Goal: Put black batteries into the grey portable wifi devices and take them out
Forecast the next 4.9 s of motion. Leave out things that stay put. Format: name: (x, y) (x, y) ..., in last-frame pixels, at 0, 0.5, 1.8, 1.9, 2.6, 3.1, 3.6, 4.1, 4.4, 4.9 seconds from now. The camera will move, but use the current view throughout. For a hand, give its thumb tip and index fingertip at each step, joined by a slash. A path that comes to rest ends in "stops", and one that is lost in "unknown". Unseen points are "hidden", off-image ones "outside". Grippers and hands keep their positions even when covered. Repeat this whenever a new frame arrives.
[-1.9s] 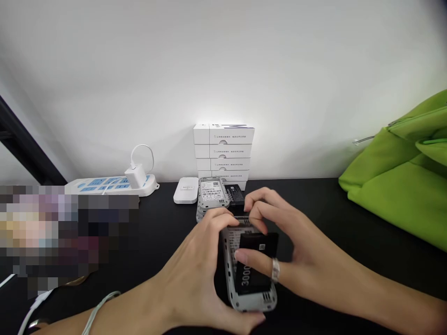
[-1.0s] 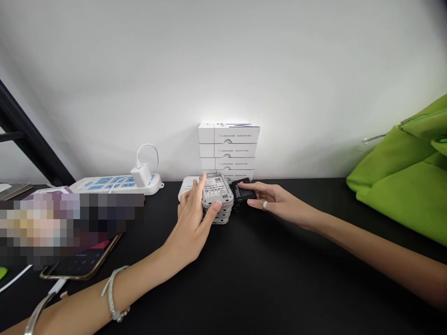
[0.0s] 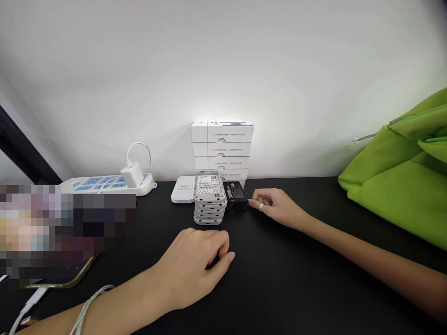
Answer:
grey portable wifi device: (210, 187) (210, 187) (221, 190) (236, 196) (246, 245) stops
black 3000mAh battery: (235, 192) (235, 192) (235, 192) (235, 192) (235, 192) (235, 191) (248, 197) (246, 232) (247, 239) (248, 243)
left hand: (228, 252)/(217, 262) (227, 253)/(217, 262) (230, 254)/(217, 264) (235, 256)/(218, 265) (250, 289)/(219, 263) (247, 282)/(221, 263) stops
right hand: (247, 202)/(261, 210) (248, 204)/(261, 209) (230, 183)/(244, 196) (240, 189)/(258, 206) (252, 235)/(274, 249) (236, 185)/(252, 185) (244, 195)/(248, 186) (246, 228)/(245, 212) (247, 237)/(247, 221) (259, 295)/(234, 217)

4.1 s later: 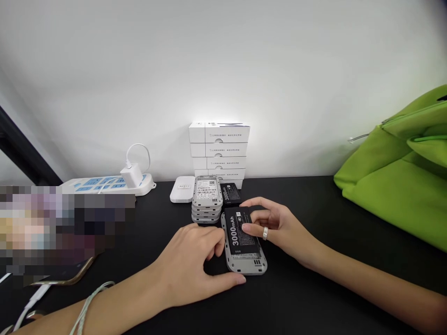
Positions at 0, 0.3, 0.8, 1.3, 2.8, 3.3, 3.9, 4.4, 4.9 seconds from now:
grey portable wifi device: (244, 242) (244, 243) (245, 243) (268, 202) hidden (249, 193) stops
grey portable wifi device: (207, 191) (207, 191) (207, 191) (207, 191) (212, 192) (247, 243) (246, 249) stops
black 3000mAh battery: (242, 230) (243, 236) (244, 239) (267, 198) hidden (247, 190) stops
black 3000mAh battery: (230, 193) (230, 193) (230, 193) (230, 193) (230, 193) (230, 193) (230, 193) (229, 194) (238, 209)
left hand: (243, 279)/(215, 259) (242, 278)/(215, 257) (243, 279)/(216, 259) (247, 276)/(217, 261) (226, 251)/(208, 264) (249, 294)/(211, 266) (248, 301)/(211, 265) stops
right hand: (242, 225)/(241, 210) (243, 234)/(243, 219) (254, 289)/(231, 215) (280, 227)/(262, 188) (221, 188)/(231, 179) (253, 235)/(274, 226) (249, 214)/(260, 213) (234, 212)/(226, 186) (244, 227)/(241, 195)

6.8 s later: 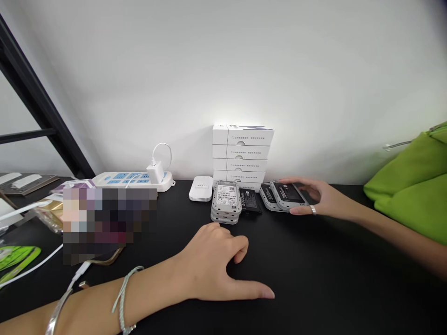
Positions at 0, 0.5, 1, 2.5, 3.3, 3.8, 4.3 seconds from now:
grey portable wifi device: (226, 197) (226, 197) (226, 197) (270, 257) (270, 256) (293, 221) (308, 199)
black 3000mAh battery: (250, 199) (250, 199) (250, 199) (252, 200) (269, 249) (296, 216) (308, 196)
left hand: (277, 302)/(234, 264) (274, 293)/(234, 263) (273, 293)/(235, 265) (277, 310)/(235, 267) (276, 305)/(232, 268) (278, 288)/(235, 267) (274, 289)/(234, 266)
right hand: (289, 211)/(278, 185) (283, 207)/(271, 185) (247, 224)/(238, 188) (248, 213)/(245, 190) (274, 279)/(255, 226) (303, 258)/(278, 199) (306, 210)/(299, 188)

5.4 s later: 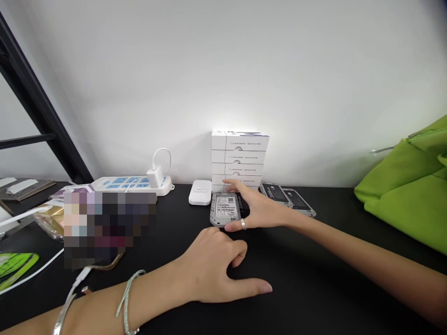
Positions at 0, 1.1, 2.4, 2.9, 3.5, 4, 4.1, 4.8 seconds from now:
grey portable wifi device: (225, 209) (265, 252) (271, 258) (319, 201) (305, 200) (309, 200) stops
grey portable wifi device: hidden (226, 209) (226, 209) (226, 209) (226, 209) (223, 210) (224, 210) (267, 251)
black 3000mAh battery: hidden (250, 205) (269, 253) (319, 199) (303, 197) stops
left hand: (271, 290)/(231, 269) (272, 295)/(232, 264) (271, 286)/(235, 265) (269, 273)/(236, 265) (268, 271)/(235, 265) (266, 274)/(234, 267) (266, 274)/(234, 267) (272, 291)/(235, 252)
right hand: (227, 231)/(224, 182) (248, 218)/(240, 189) (275, 306)/(247, 229) (324, 225)/(300, 188) (301, 209)/(291, 183) (225, 233)/(221, 196) (225, 232)/(219, 192) (277, 292)/(258, 218)

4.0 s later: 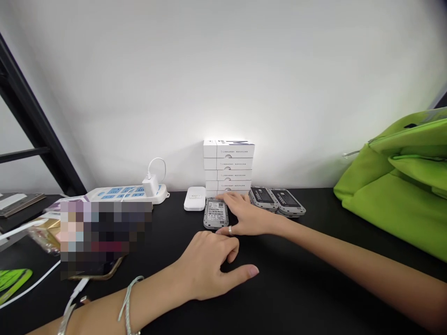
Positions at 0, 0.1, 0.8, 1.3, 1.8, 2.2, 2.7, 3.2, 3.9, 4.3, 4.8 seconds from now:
grey portable wifi device: (216, 213) (217, 213) (255, 247) (250, 248) (250, 250) (248, 247) (248, 246) (264, 258) (308, 237) stops
black 3000mAh battery: (241, 207) (241, 207) (241, 207) (241, 207) (243, 207) (245, 232) (248, 241) (262, 252) (307, 234) stops
left hand: (255, 268)/(227, 265) (255, 268)/(227, 265) (261, 282)/(228, 251) (261, 291)/(240, 221) (259, 292)/(236, 214) (257, 285)/(234, 210) (258, 287)/(237, 214) (263, 298)/(240, 217) (253, 266)/(243, 243) (243, 260)/(232, 267) unknown
right hand: (219, 234)/(214, 200) (218, 234)/(212, 197) (266, 284)/(248, 218) (252, 222)/(240, 202) (246, 219)/(234, 192) (253, 253)/(240, 208) (260, 293)/(231, 221) (282, 301)/(247, 231) (317, 267)/(299, 242) (252, 294)/(271, 301) (263, 210)/(264, 189)

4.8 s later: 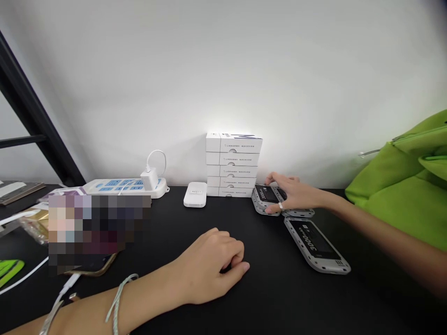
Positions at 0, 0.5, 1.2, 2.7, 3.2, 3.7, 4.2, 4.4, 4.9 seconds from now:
grey portable wifi device: (268, 196) (252, 242) (242, 237) (225, 210) (225, 207) (225, 207) (225, 207) hidden hidden
grey portable wifi device: (298, 207) (298, 207) (298, 207) hidden (264, 268) (265, 265) (228, 217) (229, 213) (225, 205)
black 3000mAh battery: (267, 194) (252, 238) (245, 231) (246, 204) (246, 204) (246, 204) (246, 204) hidden hidden
black 3000mAh battery: (296, 197) (296, 197) (296, 197) hidden (263, 261) (263, 258) (254, 202) (247, 204) (245, 203)
right hand: (268, 211)/(270, 188) (262, 280)/(251, 231) (248, 237)/(245, 211) unknown

